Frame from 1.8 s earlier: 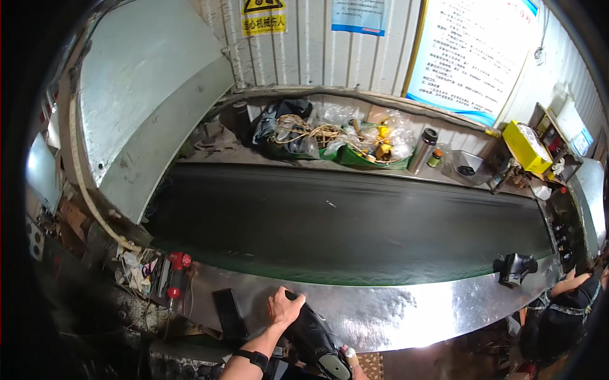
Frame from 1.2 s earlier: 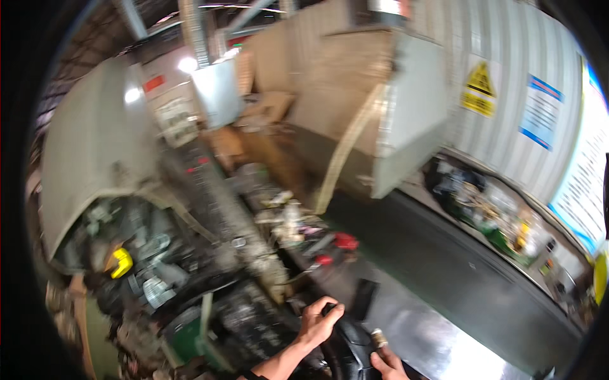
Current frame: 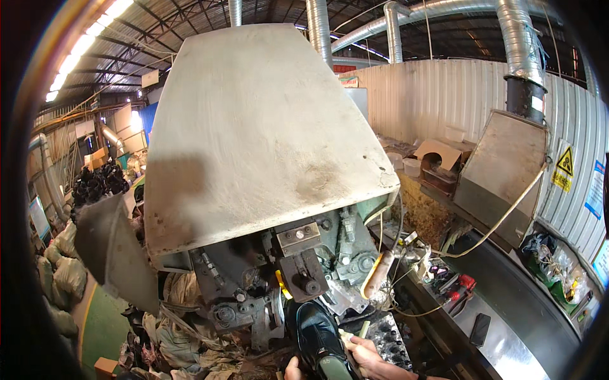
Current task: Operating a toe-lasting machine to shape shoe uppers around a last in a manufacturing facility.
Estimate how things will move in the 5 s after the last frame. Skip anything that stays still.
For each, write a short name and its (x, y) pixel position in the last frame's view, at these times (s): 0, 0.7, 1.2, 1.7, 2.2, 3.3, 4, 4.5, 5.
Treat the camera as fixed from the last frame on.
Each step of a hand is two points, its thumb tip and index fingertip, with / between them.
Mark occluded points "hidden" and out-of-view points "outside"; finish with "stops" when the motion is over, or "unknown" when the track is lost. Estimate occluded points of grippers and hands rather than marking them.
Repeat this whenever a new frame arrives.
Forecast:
left hand: (299, 356)/(311, 352) (298, 354)/(304, 349) (276, 362)/(280, 361) outside outside (352, 370)/(312, 353) (332, 360)/(308, 350) (336, 357)/(306, 340) (362, 376)/(326, 355)
right hand: (341, 339)/(337, 337) (337, 335)/(333, 331) (358, 337)/(358, 333) (394, 341)/(401, 337) (395, 341)/(399, 329) (374, 359)/(372, 353) (375, 357)/(373, 354) (376, 355)/(374, 353) (380, 354)/(378, 351)

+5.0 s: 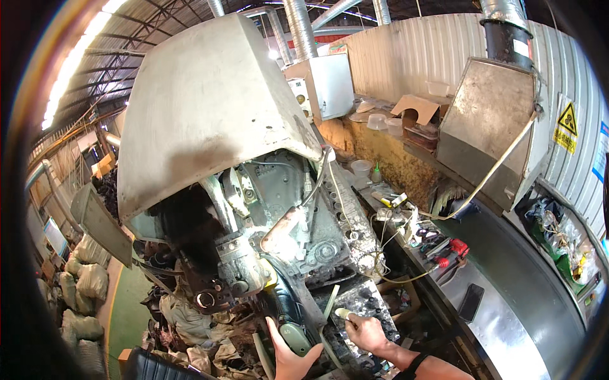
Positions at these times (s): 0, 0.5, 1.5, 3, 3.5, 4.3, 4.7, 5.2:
black leather shoe on green last: (288, 313) (294, 321) (321, 362) hidden hidden hidden hidden hidden
black leather shoe upper: hidden hidden hidden (490, 215) (490, 215) (517, 265) (527, 289) (537, 331)
left hand: (318, 344)/(285, 319) (281, 351)/(280, 333) (293, 357)/(291, 336) (450, 345)/(449, 337) (457, 320)/(457, 316) (464, 229)/(466, 213) (491, 229)/(490, 222) (479, 229)/(482, 217)
right hand: (348, 323)/(348, 320) (337, 328)/(347, 310) outside/(378, 372) (472, 353)/(481, 338) outside/(499, 366) (518, 339)/(529, 327) (516, 312)/(527, 316) (522, 361)/(524, 365)

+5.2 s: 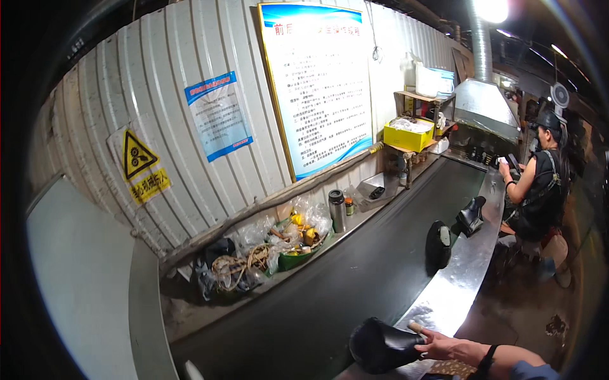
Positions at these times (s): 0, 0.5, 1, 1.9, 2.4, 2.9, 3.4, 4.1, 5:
black leather shoe upper: (383, 346) (397, 340) hidden hidden hidden outside hidden hidden hidden
left hand: outside outside outside/(356, 375) (319, 378)/(316, 379) (353, 377)/outside outside unknown
right hand: (414, 348)/(412, 329) (414, 337)/(408, 322) (440, 374)/(425, 359) outside/(416, 364) outside outside unknown

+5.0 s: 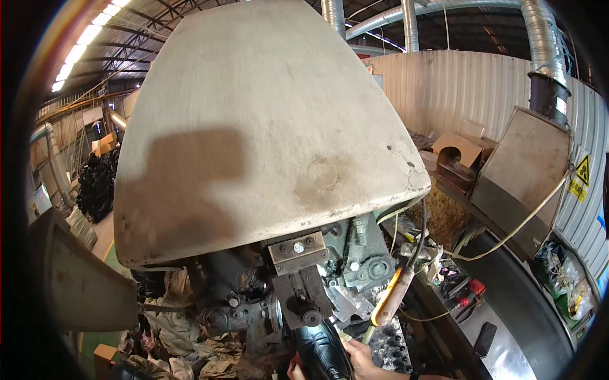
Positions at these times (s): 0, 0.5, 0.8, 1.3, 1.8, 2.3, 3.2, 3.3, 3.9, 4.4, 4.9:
black leather shoe upper: (324, 351) (325, 354) (325, 354) (325, 354) (325, 355) (325, 356) (329, 358) (328, 358) (330, 365) (336, 367) (317, 346)
left hand: (291, 355)/(303, 352) outside/(246, 377) outside/(268, 379) outside/(262, 376) outside/(310, 365) outside/(305, 364) (332, 379)/(313, 363) outside/(313, 363) (298, 368)/(303, 356) (323, 366)/(328, 352) (306, 377)/(297, 359)
right hand: (341, 342)/(336, 336) (389, 343)/(387, 340) (428, 346)/(425, 345) (388, 355)/(387, 344) (376, 364)/(378, 356) (377, 361)/(375, 353) (375, 360)/(373, 353) (375, 360)/(373, 353) (381, 359)/(378, 352) (380, 358)/(382, 351) outside/(337, 363)

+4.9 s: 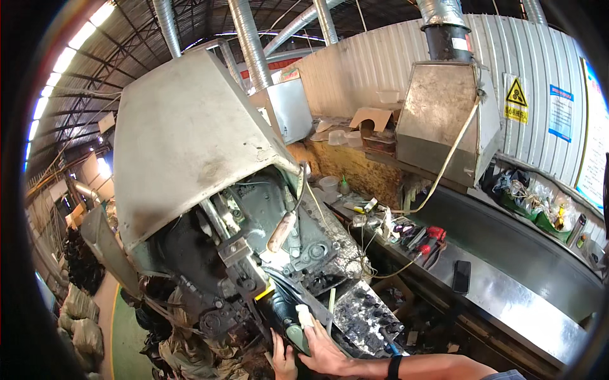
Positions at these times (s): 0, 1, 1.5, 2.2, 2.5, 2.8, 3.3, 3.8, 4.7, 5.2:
black leather shoe upper: (288, 315) (428, 331) (525, 299) (525, 278) (520, 282) (517, 285) (539, 300) (586, 291) stops
left hand: (289, 346)/(277, 332) (384, 308)/(403, 297) (524, 262)/(525, 257) (504, 240)/(523, 249) (513, 244)/(527, 253) (511, 250)/(523, 256) (487, 280)/(489, 285) (431, 305)/(432, 309) (431, 224)/(430, 218) (439, 215)/(439, 211)
right hand: (299, 355)/(304, 324) (475, 341)/(469, 325) (527, 314)/(513, 312) (538, 319)/(542, 300) (525, 333)/(537, 311) (508, 346)/(530, 321) (556, 292)/(560, 294) (546, 298)/(548, 295) (505, 332)/(515, 325) (514, 304)/(527, 292)

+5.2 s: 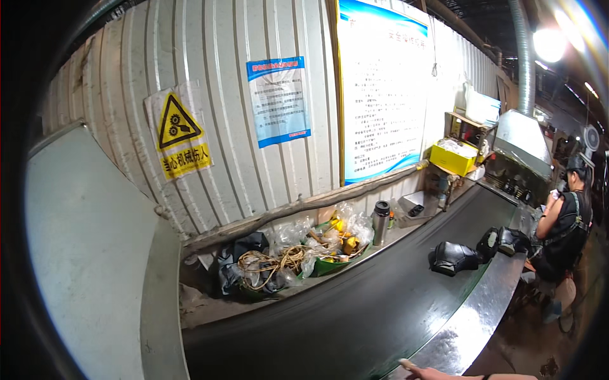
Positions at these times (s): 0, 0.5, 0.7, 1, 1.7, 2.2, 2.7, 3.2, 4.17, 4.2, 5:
black leather shoe upper: hidden (304, 358) (305, 357) (311, 354) (390, 359) (461, 362) outside hidden hidden hidden hidden
left hand: (206, 378)/(200, 369) outside outside outside outside/(216, 379) outside outside outside outside outside unknown
right hand: outside/(405, 360) outside/(353, 350) outside/(362, 354) outside/(355, 358) (408, 362)/(405, 341) (475, 347)/(463, 351) outside outside outside outside unknown

